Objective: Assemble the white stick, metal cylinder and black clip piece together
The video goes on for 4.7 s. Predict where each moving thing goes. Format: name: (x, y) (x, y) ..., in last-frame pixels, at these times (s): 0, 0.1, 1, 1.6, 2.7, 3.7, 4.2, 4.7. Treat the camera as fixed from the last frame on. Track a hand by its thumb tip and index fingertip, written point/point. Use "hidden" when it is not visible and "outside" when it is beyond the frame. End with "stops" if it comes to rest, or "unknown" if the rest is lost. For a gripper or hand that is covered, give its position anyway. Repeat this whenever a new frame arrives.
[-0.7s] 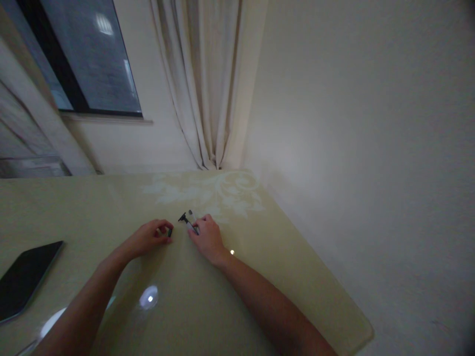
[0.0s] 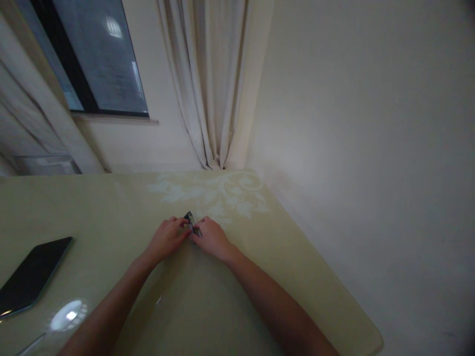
black and silver razor handle: (193, 226) (189, 230) (188, 231) (188, 231) (188, 231) (206, 209) (216, 208) (212, 215)
white toothbrush with dark bristles: (196, 224) (196, 224) (198, 234) (203, 234) (204, 239) stops
left hand: (188, 230)/(188, 225) (188, 230)/(190, 225) (174, 235)/(176, 222) (173, 238)/(176, 231) (174, 236)/(175, 228) (205, 220)/(200, 227) (192, 204)/(190, 211) (207, 221)/(210, 203)
right hand: (189, 235)/(192, 234) (188, 236)/(190, 235) (196, 240)/(197, 240) (203, 240)/(201, 239) (213, 235)/(213, 230) (205, 206)/(204, 217) (210, 208)/(206, 213) (211, 209)/(211, 228)

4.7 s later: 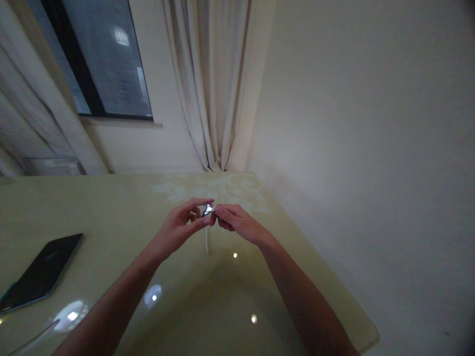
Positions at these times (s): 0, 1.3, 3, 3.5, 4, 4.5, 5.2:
black and silver razor handle: (216, 213) (216, 218) (238, 201) (225, 213) (224, 220) (222, 217) (226, 212)
small razor blade cartridge: (182, 232) (182, 232) (182, 232) (180, 229) (198, 208) (211, 210) (216, 211)
left hand: (212, 218)/(213, 202) (212, 226)/(213, 207) (231, 226)/(229, 218) (178, 236)/(181, 227) (197, 214)/(197, 205) (206, 215)/(209, 203) (216, 218)/(215, 204)
right hand: (216, 208)/(215, 225) (217, 215)/(218, 231) (237, 187)/(227, 203) (218, 204)/(216, 216) (217, 209)/(214, 221) (218, 209)/(216, 222) (214, 211)/(214, 214)

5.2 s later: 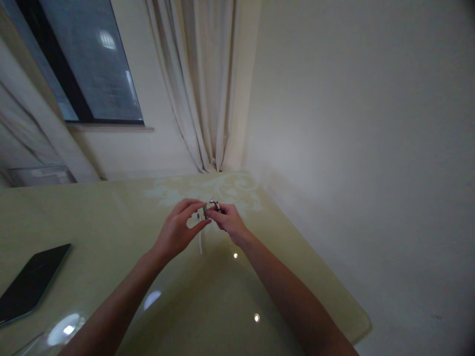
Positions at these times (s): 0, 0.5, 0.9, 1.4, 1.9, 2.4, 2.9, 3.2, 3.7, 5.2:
black and silver razor handle: (219, 213) (218, 212) (219, 211) (220, 211) (220, 210) (221, 210) (220, 210) (223, 206) (217, 216) (210, 211)
left hand: (209, 219)/(207, 205) (208, 216)/(209, 204) (209, 217)/(209, 203) (209, 216)/(210, 201) (207, 215)/(211, 201) (207, 215)/(211, 201) (207, 216)/(210, 202) (205, 208)/(205, 200) (206, 211)/(200, 225) (201, 216)/(205, 200)
right hand: (206, 212)/(207, 215) (207, 209)/(205, 215) (208, 209)/(207, 214) (208, 208)/(205, 211) (209, 208)/(205, 212) (209, 208)/(205, 212) (209, 208)/(204, 212) (209, 208)/(209, 211) (207, 219)/(203, 215) (208, 211)/(220, 227)

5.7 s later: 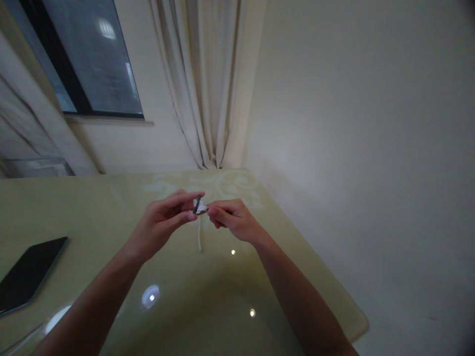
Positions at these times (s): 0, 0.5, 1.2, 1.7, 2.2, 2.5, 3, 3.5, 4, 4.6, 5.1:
black and silver razor handle: (208, 209) (209, 209) (208, 208) (209, 211) (208, 210) (208, 209) (209, 209) (209, 209) (211, 212) (214, 209) (249, 196)
small razor blade cartridge: (197, 205) (197, 205) (198, 205) (199, 208) (198, 207) (198, 207) (198, 208) (198, 206) (199, 210) (202, 209) (240, 218)
left hand: (199, 212)/(204, 194) (199, 213)/(203, 194) (201, 212)/(206, 194) (202, 217)/(205, 197) (201, 216)/(205, 196) (201, 219)/(204, 194) (199, 219)/(203, 197) (199, 216)/(199, 198) (199, 225)/(201, 194) (202, 220)/(201, 196) (195, 230)/(205, 229)
right hand: (206, 210)/(217, 227) (210, 207)/(219, 225) (209, 207)/(219, 225) (207, 210)/(220, 227) (207, 209)/(218, 226) (207, 211)/(216, 227) (204, 213)/(201, 218) (204, 213)/(200, 218) (205, 216)/(204, 221) (209, 211)/(208, 217) (242, 195)/(244, 200)

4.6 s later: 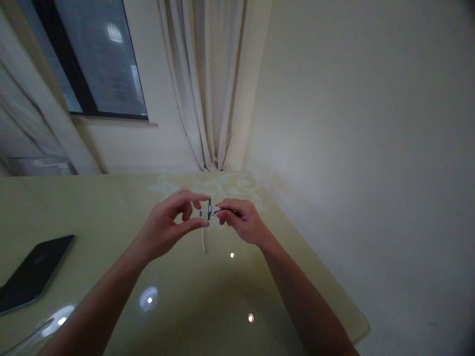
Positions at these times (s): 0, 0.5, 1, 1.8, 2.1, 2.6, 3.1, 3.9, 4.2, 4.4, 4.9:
black and silver razor handle: (222, 210) (252, 199) (257, 217) (258, 222) stops
small razor blade cartridge: (209, 210) (243, 220) (243, 220) (243, 220) (240, 219) (237, 217) (232, 212) (232, 212) (230, 220) (233, 219) (230, 211)
white toothbrush with dark bristles: (203, 233) (203, 233) (210, 234) (251, 234) (264, 232) (268, 202) (261, 204) (263, 205) (265, 209) (266, 207) (274, 205)
left hand: (209, 220)/(208, 197) (198, 231)/(208, 230) (203, 238)/(205, 244) (224, 242)/(235, 243) (237, 239)/(246, 237) (240, 223)/(236, 217) (233, 218)/(229, 208) (235, 218)/(230, 207) (238, 221)/(225, 217) (239, 222)/(228, 218) (231, 213)/(225, 215)
right hand: (216, 212)/(214, 218) (245, 197)/(247, 202) (251, 213)/(253, 217) (240, 204)/(243, 215) (232, 216)/(236, 225) (247, 194)/(243, 201) (234, 205)/(233, 213) (233, 206)/(233, 214) (231, 213)/(231, 219) (231, 214)/(233, 219) (234, 209)/(233, 213)

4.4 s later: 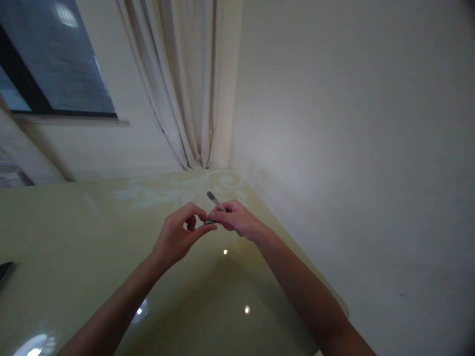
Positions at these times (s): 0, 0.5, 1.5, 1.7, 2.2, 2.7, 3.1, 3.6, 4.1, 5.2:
small razor blade cartridge: (210, 222) (205, 214) (205, 213) (206, 214) (193, 204) (193, 204) (190, 203) (190, 203) (192, 206) (193, 207)
white toothbrush with dark bristles: (224, 212) (225, 211) (222, 213) (221, 213) (215, 206) (212, 209) stops
left hand: (217, 224)/(205, 221) (207, 215)/(199, 218) (212, 219)/(205, 206) (212, 219)/(206, 207) (200, 209)/(194, 200) (201, 210)/(195, 199) (198, 208)/(191, 197) (198, 209)/(192, 198) (200, 210)/(194, 200) (201, 212)/(195, 201)
right hand: (208, 216)/(211, 221) (209, 211)/(210, 215) (205, 211)/(205, 217) (203, 211)/(204, 220) (210, 202)/(201, 210) (208, 204)/(199, 210) (206, 205)/(201, 215) (205, 205)/(201, 214) (204, 204)/(201, 214) (205, 203)/(199, 211)

